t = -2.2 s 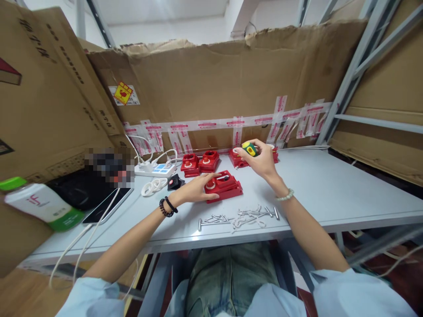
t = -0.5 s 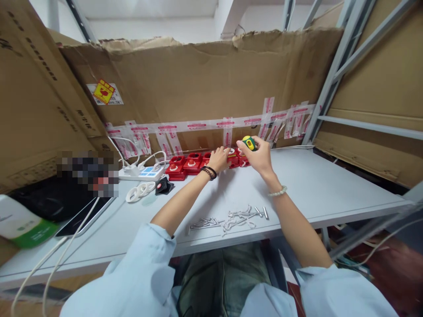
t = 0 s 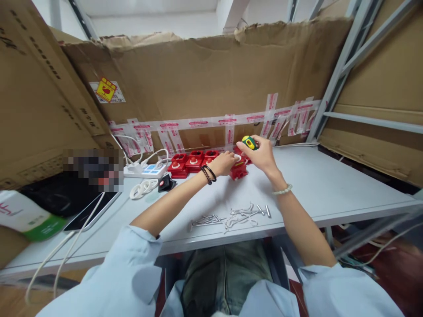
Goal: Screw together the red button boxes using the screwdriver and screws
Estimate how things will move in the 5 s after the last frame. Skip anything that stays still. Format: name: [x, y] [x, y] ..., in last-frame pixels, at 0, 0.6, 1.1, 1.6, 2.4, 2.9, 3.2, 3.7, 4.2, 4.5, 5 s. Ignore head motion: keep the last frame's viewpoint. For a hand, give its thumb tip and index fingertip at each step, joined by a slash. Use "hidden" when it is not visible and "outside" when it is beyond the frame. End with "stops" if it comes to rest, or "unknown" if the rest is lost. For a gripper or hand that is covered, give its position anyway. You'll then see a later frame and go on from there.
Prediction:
green and yellow screwdriver: [249, 143] [234, 159] [222, 178] [223, 178] [215, 186] [231, 183] [256, 186] [243, 167] [219, 156] [222, 155] [217, 157]
red button box with white ring: [237, 167] [208, 190] [198, 189] [197, 189] [183, 177] [187, 179] [194, 185] [200, 189] [204, 189] stops
thin white plastic strips: hidden hidden hidden hidden [198, 198] [220, 191] [241, 197] [242, 206] hidden hidden hidden
left hand: [227, 168]/[237, 162] [220, 189]/[214, 171] [210, 194]/[207, 174] [210, 195]/[208, 175] [195, 181]/[190, 165] [197, 184]/[193, 167] [203, 192]/[201, 172] [211, 196]/[210, 175] [217, 193]/[216, 175] stops
right hand: [237, 143]/[244, 146] [225, 166]/[232, 165] [224, 187]/[225, 190] [223, 189]/[225, 191] [213, 195]/[213, 190] [236, 191]/[240, 187] [261, 195]/[265, 191] [236, 174]/[243, 173] [208, 150]/[216, 146] [212, 149]/[220, 145] [206, 152]/[211, 145]

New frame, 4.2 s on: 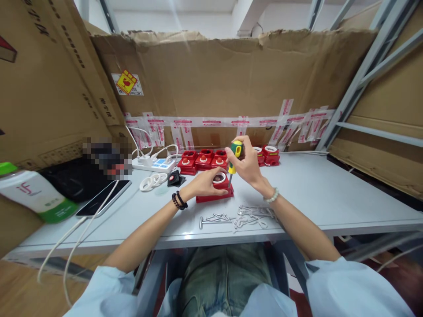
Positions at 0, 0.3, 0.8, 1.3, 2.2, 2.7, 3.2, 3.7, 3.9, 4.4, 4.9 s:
green and yellow screwdriver: [235, 157] [237, 156] [232, 158] [231, 158] [227, 156] [230, 156] [232, 156] [237, 157] [239, 156] [247, 153] [250, 150]
left hand: [227, 193]/[226, 175] [227, 193]/[227, 175] [227, 193]/[226, 176] [229, 191]/[227, 174] [237, 178]/[229, 175] [235, 177]/[232, 177] [235, 176]/[229, 177] [229, 185]/[226, 185] [229, 184]/[226, 184] [227, 181]/[226, 182] [224, 213]/[225, 216]
right hand: [225, 150]/[233, 146] [228, 149]/[236, 146] [222, 151]/[227, 145] [225, 157]/[221, 144] [220, 158]/[223, 148] [222, 156]/[225, 145] [222, 155]/[225, 146] [225, 153]/[234, 156] [226, 153]/[238, 156] [238, 143]/[245, 149] [242, 142]/[248, 148]

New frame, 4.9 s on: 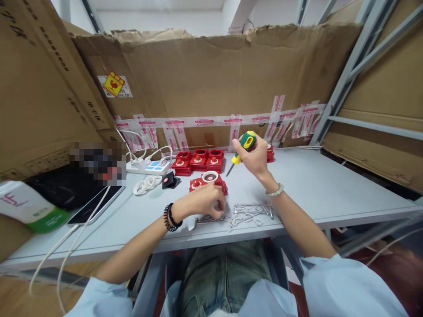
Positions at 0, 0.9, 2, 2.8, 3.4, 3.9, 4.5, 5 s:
green and yellow screwdriver: [242, 148] [234, 152] [224, 151] stops
left hand: [219, 212]/[220, 215] [221, 198]/[222, 176] [222, 198]/[222, 177] [232, 168]/[226, 169] [231, 169]/[222, 171] [229, 168]/[224, 166] [228, 168]/[224, 169] [229, 172]/[224, 166]
right hand: [233, 140]/[240, 146] [227, 147]/[231, 142] [214, 149]/[219, 138] [219, 149]/[221, 137] [213, 150]/[220, 143] [215, 148]/[221, 144] stops

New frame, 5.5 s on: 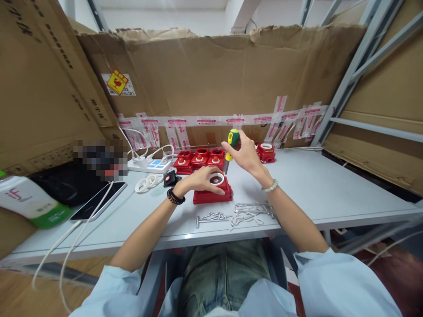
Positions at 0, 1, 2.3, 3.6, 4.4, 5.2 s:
green and yellow screwdriver: [231, 145] [235, 141] [241, 145] [220, 161] [206, 161] [211, 159]
left hand: [224, 192]/[223, 177] [223, 193]/[223, 175] [230, 214]/[226, 216] [220, 196]/[215, 182] [219, 196]/[215, 184] [217, 182]/[216, 183]
right hand: [222, 143]/[232, 142] [226, 138]/[234, 136] [231, 141]/[241, 143] [211, 159]/[217, 147] [198, 164]/[197, 146] [204, 162]/[199, 148]

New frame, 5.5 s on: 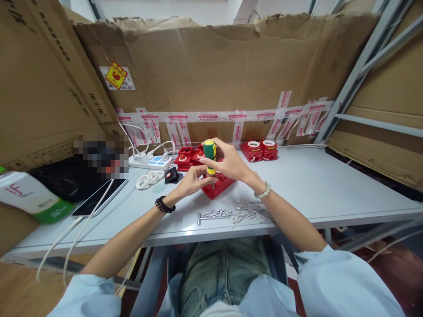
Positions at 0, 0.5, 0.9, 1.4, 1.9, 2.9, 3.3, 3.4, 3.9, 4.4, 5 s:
green and yellow screwdriver: [210, 156] [211, 155] [214, 155] [214, 154] [212, 152] [217, 153] [216, 152] [216, 152] [217, 149] [231, 143] [227, 144]
left hand: [219, 180]/[215, 179] [218, 180]/[217, 181] [218, 179]/[216, 179] [219, 178]/[215, 180] [220, 177]/[213, 175] [220, 176]/[215, 177] [215, 185]/[215, 184] [215, 185]/[216, 185] [215, 183]/[212, 184] [212, 211]/[216, 212] [212, 190]/[214, 169]
right hand: [201, 160]/[202, 148] [204, 161]/[203, 151] [204, 159]/[207, 152] [203, 158]/[207, 150] [204, 159]/[213, 154] [204, 159]/[214, 151] [206, 158]/[216, 152] [207, 158]/[213, 148] [210, 155]/[212, 135] [222, 146]/[229, 127] [218, 148]/[227, 125]

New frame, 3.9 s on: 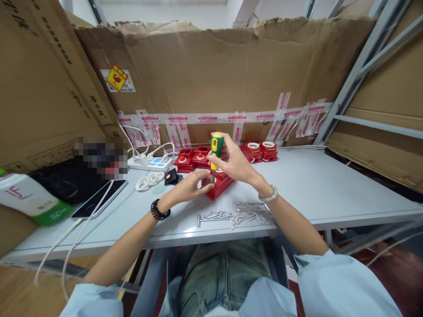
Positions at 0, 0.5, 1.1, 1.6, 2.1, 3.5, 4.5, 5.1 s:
green and yellow screwdriver: [216, 151] [230, 144] [226, 146] [218, 155] [215, 158] [217, 158] [219, 156] [223, 156]
red button box with white ring: [219, 184] [219, 184] [219, 181] [224, 187] [223, 189] [227, 188] stops
left hand: [214, 185]/[212, 186] [212, 213]/[215, 214] [211, 192]/[213, 171] [222, 195]/[225, 169] [222, 195]/[224, 173] [222, 184]/[220, 184] [225, 181]/[223, 181] [224, 181]/[221, 182]
right hand: [209, 157]/[211, 137] [221, 148]/[228, 129] [217, 150]/[226, 127] [211, 159]/[214, 137] [205, 162]/[208, 141] [209, 163]/[207, 139] [210, 159]/[213, 152] [210, 159]/[213, 148]

